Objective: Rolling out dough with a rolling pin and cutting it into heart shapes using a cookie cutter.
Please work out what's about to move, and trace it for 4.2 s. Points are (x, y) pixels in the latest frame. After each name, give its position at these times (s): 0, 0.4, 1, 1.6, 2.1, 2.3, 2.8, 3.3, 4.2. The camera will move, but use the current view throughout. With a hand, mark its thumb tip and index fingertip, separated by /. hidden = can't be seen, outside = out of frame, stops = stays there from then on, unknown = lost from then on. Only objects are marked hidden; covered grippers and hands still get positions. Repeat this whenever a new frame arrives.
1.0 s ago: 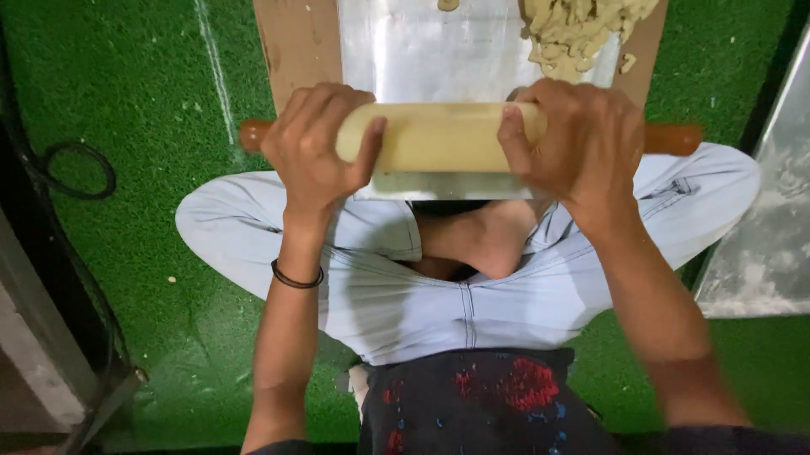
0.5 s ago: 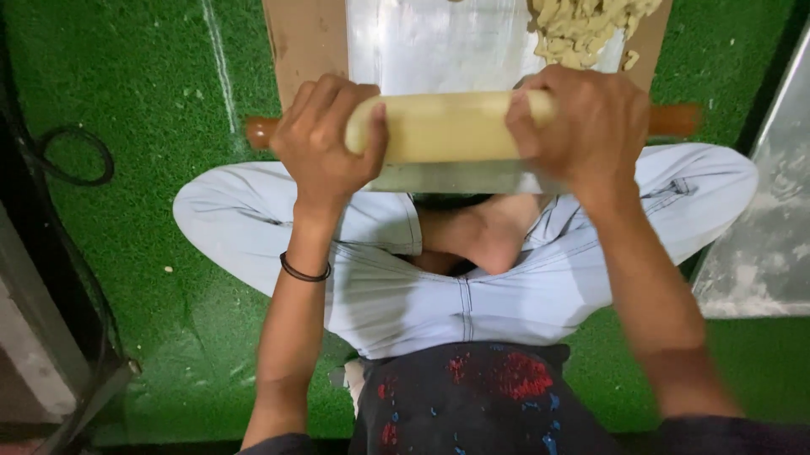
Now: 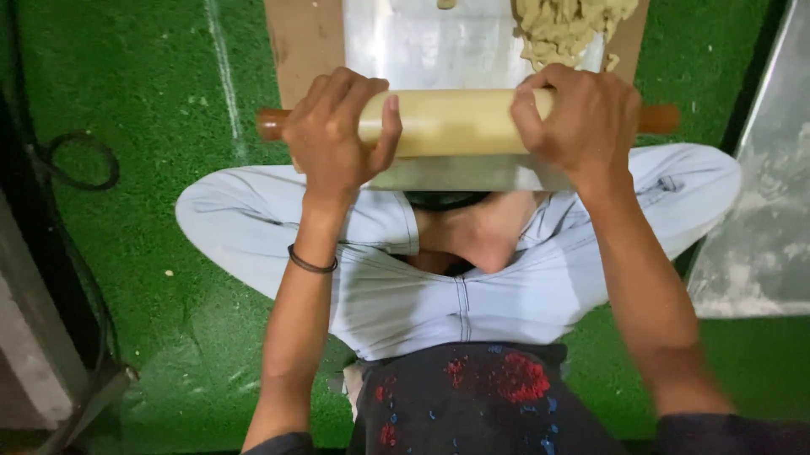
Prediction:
cream rolling pin with wooden handles: (466, 123) (483, 125) (485, 283) (484, 278) (480, 279) (480, 278) (481, 280) stops
metal heart cookie cutter: hidden hidden (471, 121) (489, 148) (602, 56) (601, 84) (566, 130) (560, 136) (552, 146)
heart-shaped dough piece: hidden hidden (465, 123) (465, 123) (465, 123) (465, 123) (465, 123) (464, 128) outside
dough scrap with heart-shaped hole: hidden hidden (467, 121) (478, 149) (595, 35) (585, 56) (579, 69) (579, 69) hidden
left hand: (388, 93)/(383, 87) (393, 99)/(392, 93) (441, 257)/(433, 220) (476, 232)/(462, 208) (475, 224)/(459, 196) (475, 225)/(460, 196) (480, 228)/(464, 208) (479, 232)/(468, 206) (481, 236)/(470, 213)
right hand: (525, 92)/(536, 88) (528, 89)/(545, 86) (501, 222)/(505, 202) (475, 151)/(498, 136) (579, 65)/(618, 47) (580, 94)/(603, 68) (552, 149)/(568, 109) (459, 141)/(469, 111) outside

